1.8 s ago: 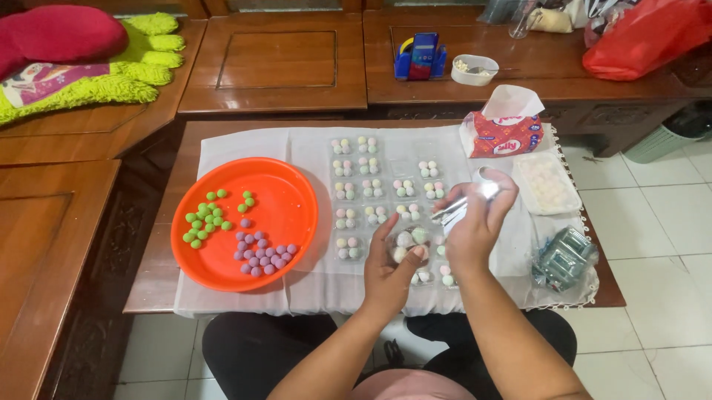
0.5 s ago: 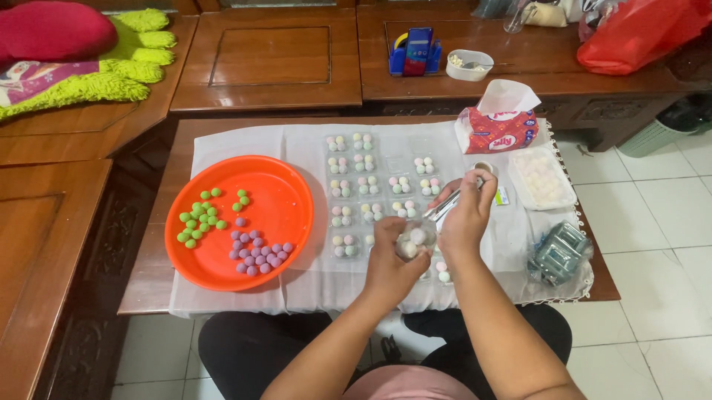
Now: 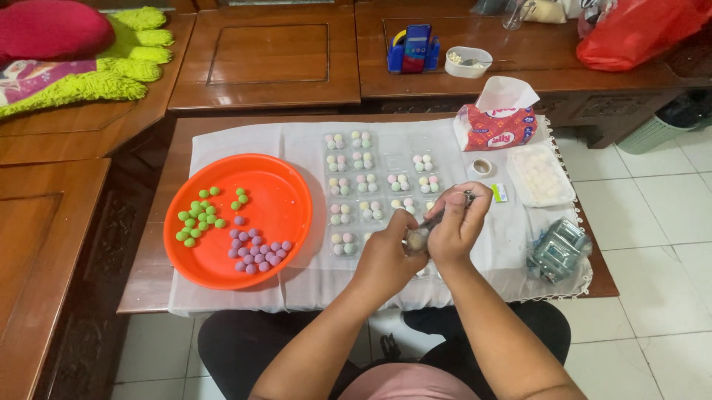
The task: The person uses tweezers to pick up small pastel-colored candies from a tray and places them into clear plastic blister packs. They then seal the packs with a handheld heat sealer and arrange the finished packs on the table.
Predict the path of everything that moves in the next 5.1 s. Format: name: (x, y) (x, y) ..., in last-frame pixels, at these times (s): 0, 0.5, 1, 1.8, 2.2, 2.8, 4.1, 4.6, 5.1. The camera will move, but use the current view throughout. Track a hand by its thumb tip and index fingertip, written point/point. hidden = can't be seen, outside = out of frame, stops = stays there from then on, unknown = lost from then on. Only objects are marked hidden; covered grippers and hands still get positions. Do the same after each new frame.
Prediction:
silver metal stapler: (446, 211) (462, 200) (460, 199) (473, 222) (474, 228) (472, 227) (473, 227) (471, 242) (446, 212)
clear pack of pastel candies: (416, 240) (413, 233) (426, 227) (383, 185) (391, 136) stops
clear pack of pastel candies: (397, 182) (397, 182) (397, 182) (397, 182) (397, 182) (397, 182) (397, 182) (399, 184) (406, 203)
left hand: (423, 255)/(413, 233) (413, 248)/(409, 220) (439, 232)/(426, 202) (392, 191)/(378, 182) (384, 137)/(388, 126) (388, 152)/(390, 130) (408, 161)/(395, 164) (402, 189)/(396, 175) (415, 208)/(401, 198)
right hand: (462, 192)/(455, 190) (491, 177)/(490, 176) (486, 177)/(487, 177) (489, 204)/(489, 204) (483, 211)/(483, 209) (480, 210)/(481, 207) (478, 212)/(482, 207) (477, 219)/(475, 217) (433, 197)/(436, 201)

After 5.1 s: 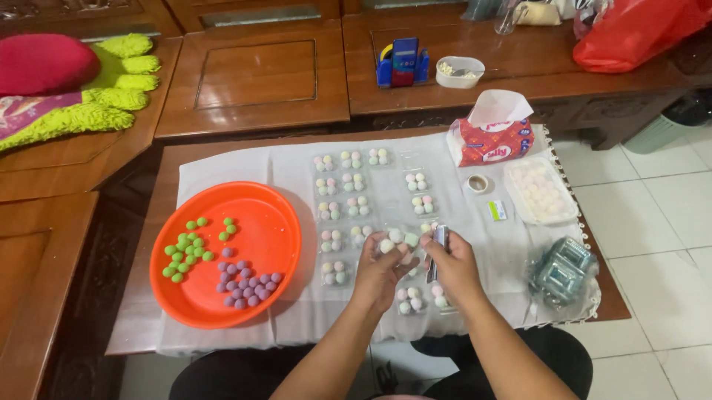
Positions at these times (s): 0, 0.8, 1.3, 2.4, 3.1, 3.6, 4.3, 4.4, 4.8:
silver metal stapler: (437, 250) (431, 234) (426, 243) (443, 238) (457, 232) (465, 228) (479, 241) stops
clear pack of pastel candies: (395, 244) (386, 280) (398, 283) (404, 276) (419, 267) (423, 252) (376, 180) stops
left hand: (404, 248)/(390, 236) (400, 281)/(374, 246) (407, 280)/(404, 257) (406, 295)/(399, 253) (433, 269)/(426, 240) (431, 274)/(415, 235) (375, 170)/(378, 168) (377, 177)/(381, 171) (378, 192)/(380, 182)
right hand: (423, 235)/(426, 238) (445, 215)/(458, 201) (446, 211)/(440, 208) (476, 210)/(466, 208) (492, 212)/(487, 209) (495, 207)/(490, 206) (489, 221)/(491, 220) stops

